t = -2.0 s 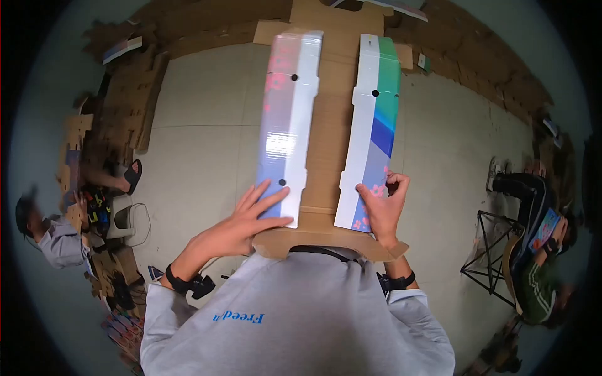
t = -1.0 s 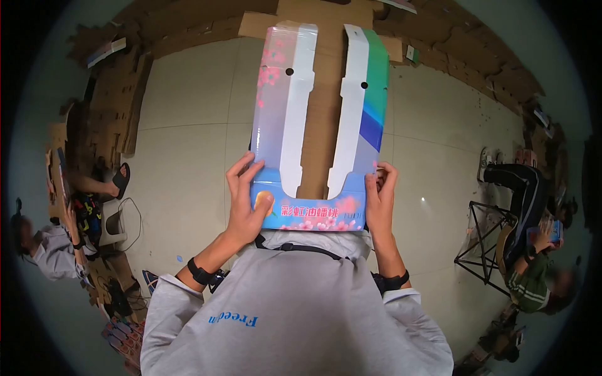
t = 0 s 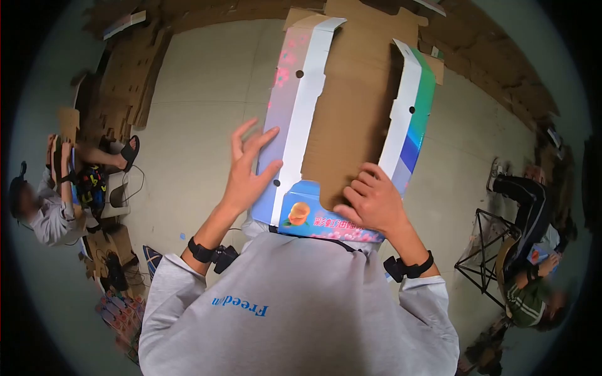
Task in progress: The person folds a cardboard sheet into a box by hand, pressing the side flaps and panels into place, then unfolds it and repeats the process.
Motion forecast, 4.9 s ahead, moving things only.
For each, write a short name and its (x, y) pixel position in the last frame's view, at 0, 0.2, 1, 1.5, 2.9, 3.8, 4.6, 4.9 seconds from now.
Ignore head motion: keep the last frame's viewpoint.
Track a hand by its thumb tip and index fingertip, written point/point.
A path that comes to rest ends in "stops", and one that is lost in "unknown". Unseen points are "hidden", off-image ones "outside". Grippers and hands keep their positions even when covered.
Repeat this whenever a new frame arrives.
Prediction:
colorful printed cardboard peach box: (346, 136) (353, 136) (358, 133) (357, 133) (356, 122) (356, 144) stops
left hand: (275, 162)/(275, 130) (295, 174)/(292, 135) (296, 8)/outside (373, 60)/(355, 40) (331, 3)/outside (327, 31)/(342, 31) (342, 30)/(349, 31) (363, 65)/(363, 65)
right hand: (334, 201)/(354, 197) (323, 221)/(341, 209) (455, 77)/(463, 73) (408, 76)/(414, 66) (433, 49)/(425, 41) (441, 83)/(430, 85) (439, 83)/(435, 77) (440, 87)/(439, 83)

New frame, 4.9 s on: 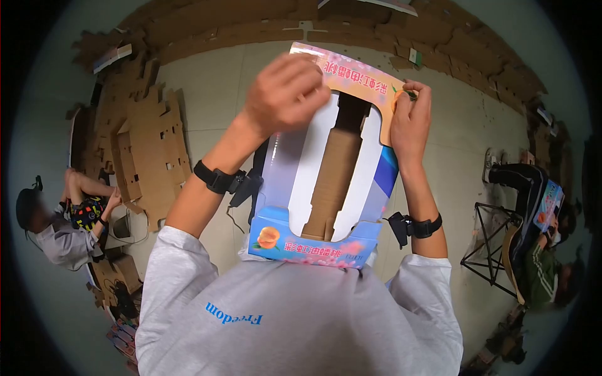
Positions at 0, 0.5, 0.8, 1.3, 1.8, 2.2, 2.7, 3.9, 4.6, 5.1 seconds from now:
colorful printed cardboard peach box: (334, 164) (331, 158) (322, 163) (320, 163) (326, 155) (379, 166) (387, 243) (430, 107) stops
colorful printed cardboard peach box: (150, 155) (150, 155) (150, 155) (150, 155) (150, 155) (150, 155) (150, 155) (217, 132) (185, 85) (77, 189)
left hand: (318, 87)/(317, 88) (297, 79)/(283, 57) (307, 150)/(278, 97) (297, 153)/(275, 102) (279, 150)/(266, 111) (283, 168)/(291, 157) (270, 168)/(280, 159) (244, 202)/(249, 205) (228, 74)/(230, 79) (331, 103)/(352, 123)
right hand: (407, 92)/(406, 87) (398, 97)/(402, 88) (308, 125)/(280, 96) (300, 118)/(279, 109) (399, 119)/(409, 89) (413, 198)/(402, 189) (393, 238)/(384, 229) (370, 210)/(365, 211) (323, 168)/(320, 161) (292, 162)/(284, 148)

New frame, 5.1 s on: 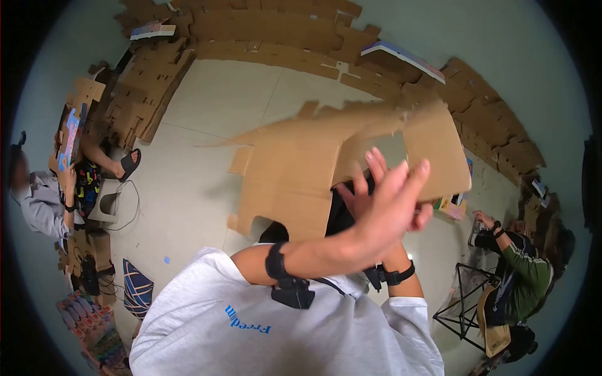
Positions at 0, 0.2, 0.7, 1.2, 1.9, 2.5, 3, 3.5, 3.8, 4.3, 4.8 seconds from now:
colorful printed cardboard peach box: (315, 160) (328, 188) (332, 157) (344, 164) (353, 165) (348, 151) (351, 146) (360, 155) (360, 153) (367, 153) (365, 159)
left hand: (427, 164)/(431, 181) (441, 214)/(448, 227) (258, 256)/(263, 245) (297, 232)/(302, 199) (301, 232)/(307, 222) (307, 223)/(319, 213) (301, 207)/(310, 180) (251, 184)/(253, 170) (266, 218)/(280, 183) (286, 197)/(300, 180) (297, 174)/(293, 177)
right hand: (359, 198)/(363, 185) (338, 202)/(331, 183) (371, 227)/(374, 223) (354, 272)/(358, 263) (415, 249)/(430, 222) (401, 217)/(403, 216) (380, 206)/(381, 180) (381, 209)/(401, 184) (380, 214)/(400, 189) (382, 215)/(398, 191) (378, 220)/(396, 195)

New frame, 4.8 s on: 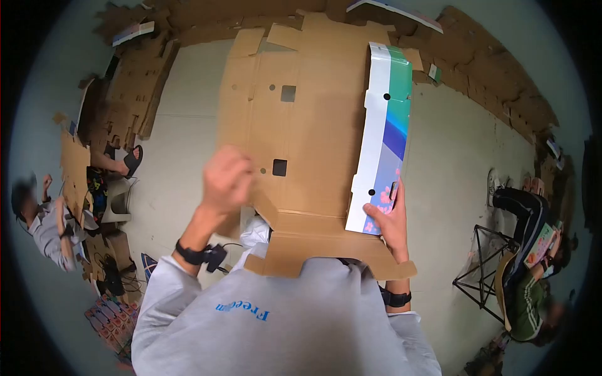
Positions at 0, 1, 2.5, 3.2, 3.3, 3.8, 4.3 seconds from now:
colorful printed cardboard peach box: (325, 146) (328, 148) (347, 147) (345, 145) (343, 147) (341, 151) (346, 137)
left hand: (251, 170)/(246, 175) (264, 214)/(256, 207) (283, 187)/(280, 154) (291, 172)/(279, 141) (289, 174)/(275, 145) (346, 71)/(337, 41) (264, 33)/(264, 31)
right hand: (365, 206)/(391, 171) (363, 208)/(391, 176) (404, 198)/(399, 185) (390, 189)/(399, 175) (389, 192)/(395, 178) (378, 85)/(394, 65) (442, 75)/(438, 72)

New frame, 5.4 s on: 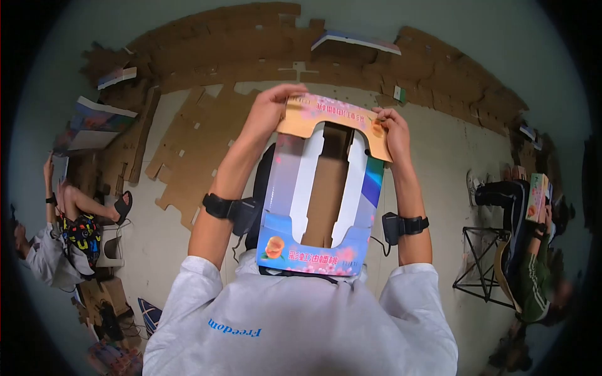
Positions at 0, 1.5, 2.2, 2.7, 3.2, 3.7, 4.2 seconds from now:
colorful printed cardboard peach box: (325, 186) (330, 191) (388, 255) (376, 248) (515, 174) stops
colorful printed cardboard peach box: (199, 150) (199, 150) (199, 150) (199, 150) (209, 146) (210, 144) (231, 111)
left hand: (292, 105)/(305, 91) (281, 196)/(273, 175) (298, 215)/(303, 203) (284, 212)/(288, 205) (233, 214)/(228, 209) (215, 196)/(217, 196) (275, 105)/(281, 108)
right hand: (383, 121)/(377, 119) (372, 195)/(377, 189) (389, 268)/(380, 261) (376, 244)/(369, 243) (365, 190)/(363, 186) (377, 214)/(373, 213) (289, 177)/(283, 150)

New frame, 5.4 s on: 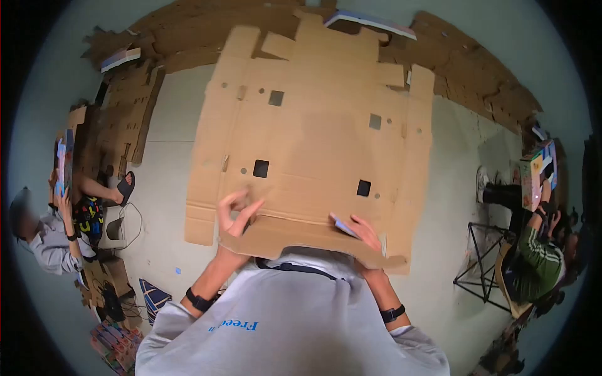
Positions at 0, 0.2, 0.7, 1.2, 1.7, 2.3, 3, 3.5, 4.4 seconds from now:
colorful printed cardboard peach box: (315, 146) (318, 136) (315, 111) (305, 110) (303, 115) (322, 111) (322, 105) (323, 106) (333, 102)
left hand: (264, 227)/(262, 202) (279, 216)/(288, 200) (282, 198)/(293, 191) (277, 209)/(294, 194) (200, 186)/(205, 179) (291, 197)/(300, 179) (284, 190)/(270, 155) (280, 215)/(305, 215) (291, 166)/(264, 131)
right hand: (348, 238)/(346, 226) (361, 249)/(362, 246) (416, 198)/(421, 175) (349, 191)/(363, 188) (351, 185)/(383, 141) (348, 187)/(374, 145) (357, 177)/(372, 147) (351, 186)/(375, 139) (403, 168)/(384, 162)

